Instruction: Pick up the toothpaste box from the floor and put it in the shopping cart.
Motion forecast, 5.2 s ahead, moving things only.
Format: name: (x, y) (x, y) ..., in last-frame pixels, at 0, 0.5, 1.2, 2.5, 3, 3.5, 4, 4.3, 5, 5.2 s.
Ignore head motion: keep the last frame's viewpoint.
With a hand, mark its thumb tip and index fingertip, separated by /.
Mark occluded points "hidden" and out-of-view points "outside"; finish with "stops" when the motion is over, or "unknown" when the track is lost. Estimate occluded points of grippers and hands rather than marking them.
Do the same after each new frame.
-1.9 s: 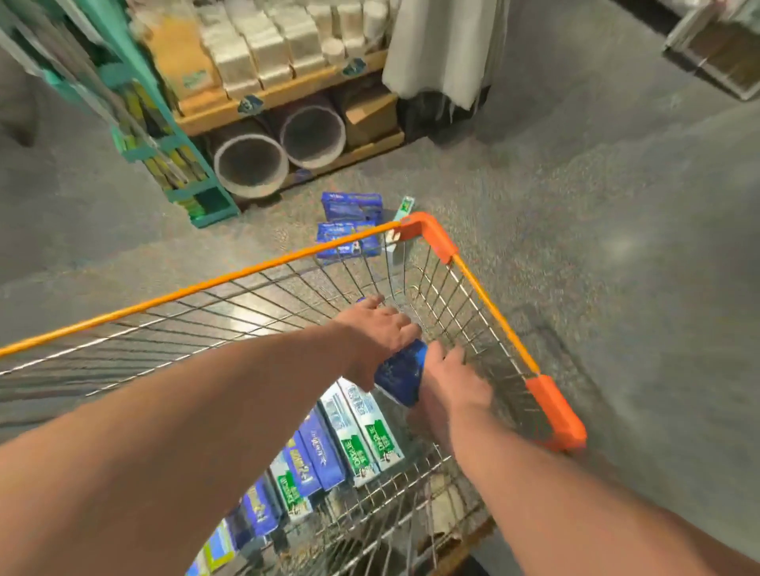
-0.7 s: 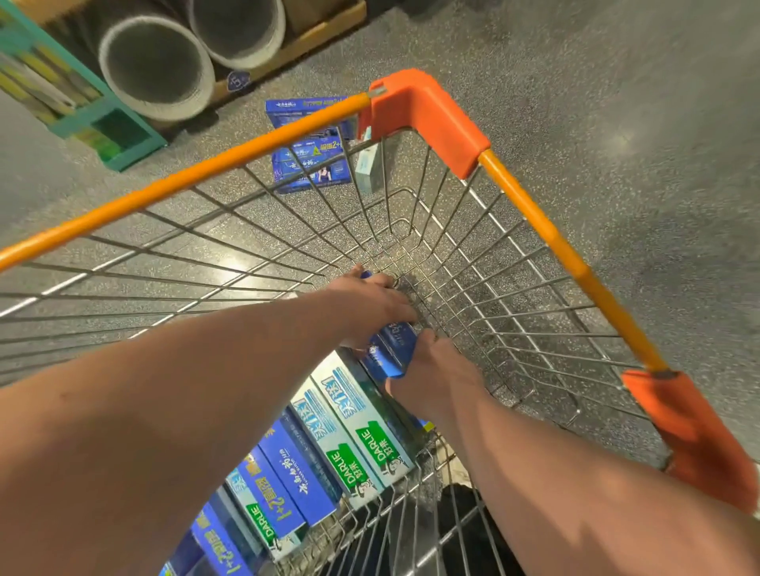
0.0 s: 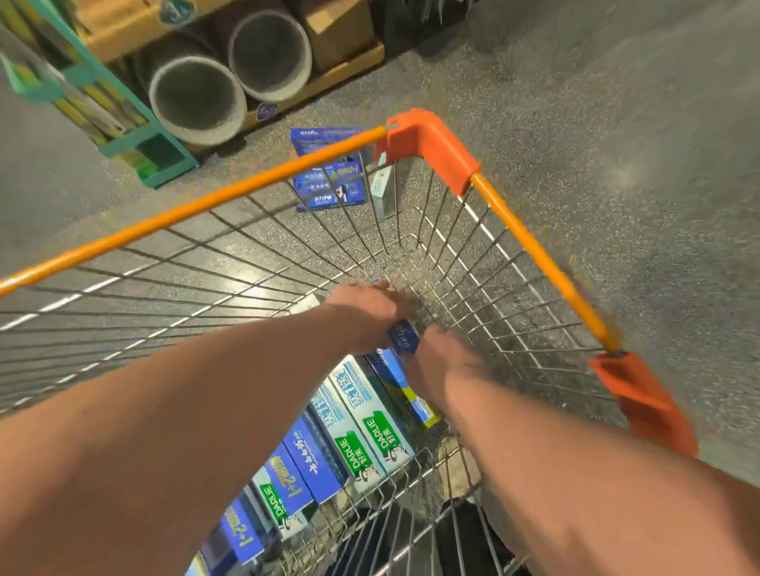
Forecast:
pale green Darlie toothpaste box: hidden hidden outside outside outside outside outside outside (733, 498) (730, 496)
left hand: (388, 339)/(420, 308) (342, 345)/(332, 231) unknown
right hand: (414, 361)/(431, 355) (441, 319)/(479, 223) unknown

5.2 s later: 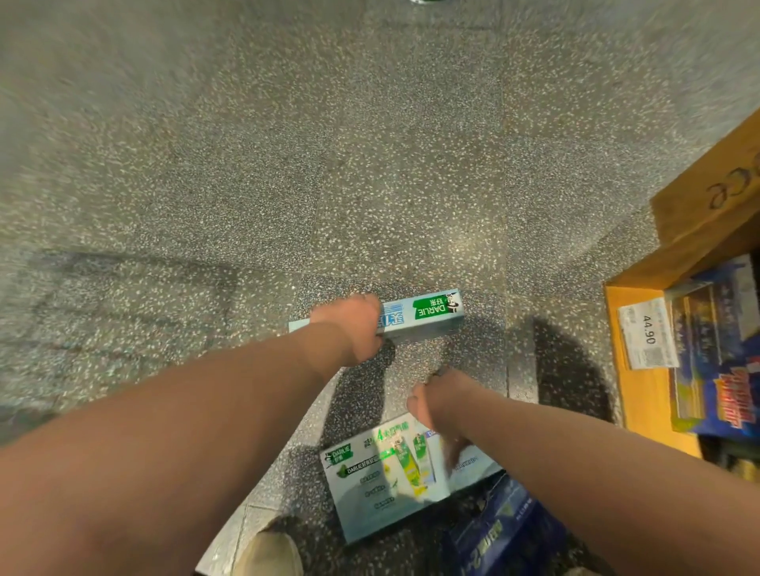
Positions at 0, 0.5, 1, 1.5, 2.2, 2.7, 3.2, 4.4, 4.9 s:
pale green Darlie toothpaste box: (380, 317) (382, 316) (384, 316) (388, 321) (383, 322) (358, 305) hidden hidden hidden
pale green Darlie toothpaste box: (410, 468) (376, 419) (394, 351) (392, 352) (387, 350) (354, 380) hidden hidden hidden
left hand: (376, 335)/(371, 315) (401, 323)/(373, 321) (366, 383)/(378, 305) (379, 377)/(381, 298) (386, 370)/(362, 313) (212, 450)/(270, 236) unknown
right hand: (453, 468)/(427, 405) (425, 412)/(397, 357) (423, 360)/(422, 322) (399, 367)/(399, 286) (402, 358)/(400, 307) (424, 383)/(382, 204) unknown

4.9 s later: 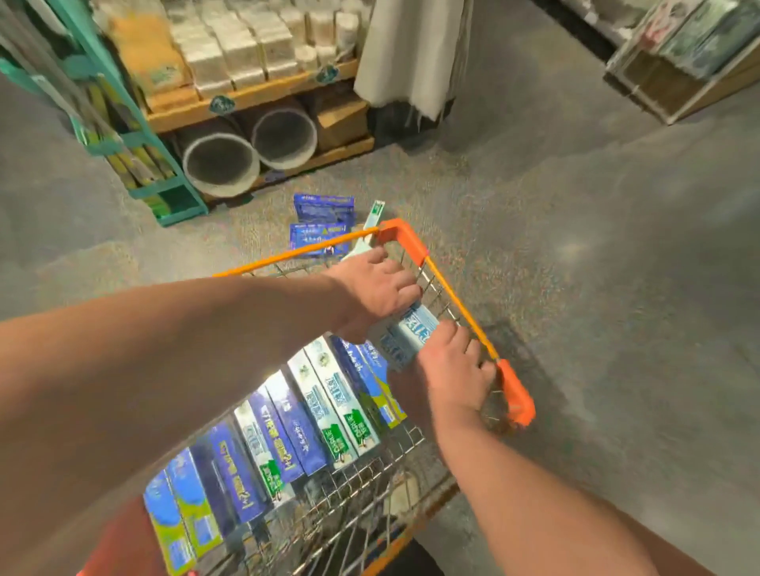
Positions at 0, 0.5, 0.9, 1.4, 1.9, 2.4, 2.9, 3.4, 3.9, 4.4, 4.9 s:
pale green Darlie toothpaste box: (416, 323) (422, 341) (424, 341) (436, 338) stops
pale green Darlie toothpaste box: (394, 346) (402, 361) (405, 362) (417, 357) (410, 355) (411, 344) stops
left hand: (359, 326)/(404, 293) (393, 329)/(416, 312) (401, 319)/(416, 303) (397, 350)/(437, 304) (401, 338)/(430, 302) (417, 341)/(424, 296) outside unknown
right hand: (449, 350)/(440, 352) (392, 373)/(437, 355) (404, 369)/(444, 346) (409, 360)/(459, 340) (411, 361)/(457, 336) (470, 365)/(498, 325) outside unknown

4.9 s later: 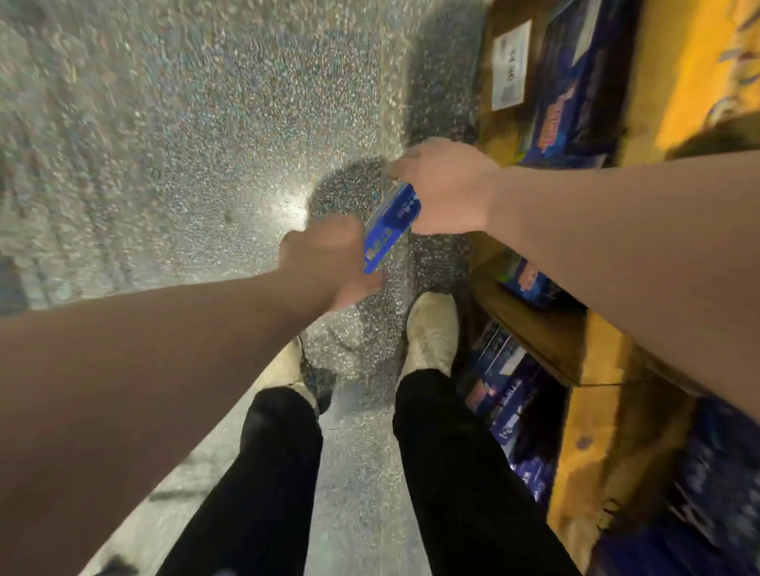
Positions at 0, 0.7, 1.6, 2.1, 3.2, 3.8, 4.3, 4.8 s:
dark blue toothpaste box: (387, 230) (390, 229) hidden hidden hidden outside outside hidden
left hand: (385, 272)/(350, 242) (370, 256)/(351, 240) unknown
right hand: (415, 218)/(387, 177) (409, 214)/(403, 212) unknown

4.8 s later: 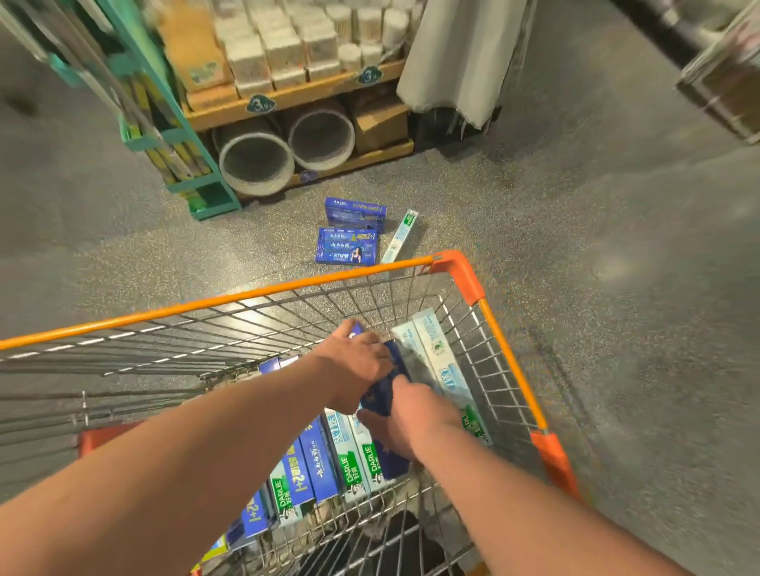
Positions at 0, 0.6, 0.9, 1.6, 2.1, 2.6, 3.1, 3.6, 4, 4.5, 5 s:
left hand: (353, 388)/(381, 365) (347, 433)/(346, 344) outside/(442, 452) outside outside/(685, 52) outside outside (354, 74)/(331, 101) (349, 174)/(339, 192) (354, 234)/(353, 246) (349, 239)/(345, 265)
right hand: (365, 408)/(402, 393) (428, 468)/(449, 357) unknown

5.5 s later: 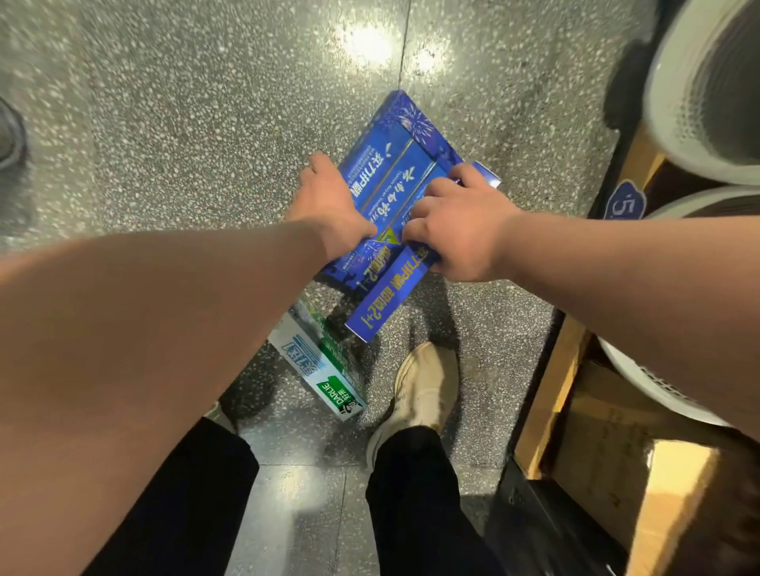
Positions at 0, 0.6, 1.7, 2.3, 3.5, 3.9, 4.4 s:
blue toothpaste box with portrait: (386, 190) (430, 158) (418, 220) (369, 280) (348, 291) (354, 266) (344, 249)
blue toothpaste box with gold lettering: (416, 258) (432, 238) (421, 256) (352, 308) (330, 326) (340, 300) (332, 287)
pale green Darlie toothpaste box: (313, 359) (313, 359) (313, 359) (313, 359) (312, 346) (327, 327) (319, 319)
left hand: (377, 229)/(327, 175) (433, 280)/(393, 169) (387, 270)/(401, 192) (329, 316)/(368, 257) (286, 335)/(355, 260) (296, 318)/(343, 232) (249, 306)/(267, 245)
right hand: (426, 263)/(412, 238) (460, 240)/(463, 204) (433, 272)/(439, 198) (344, 326)/(392, 280) (321, 376)/(375, 287) (346, 348)/(376, 248) (332, 306)/(383, 238)

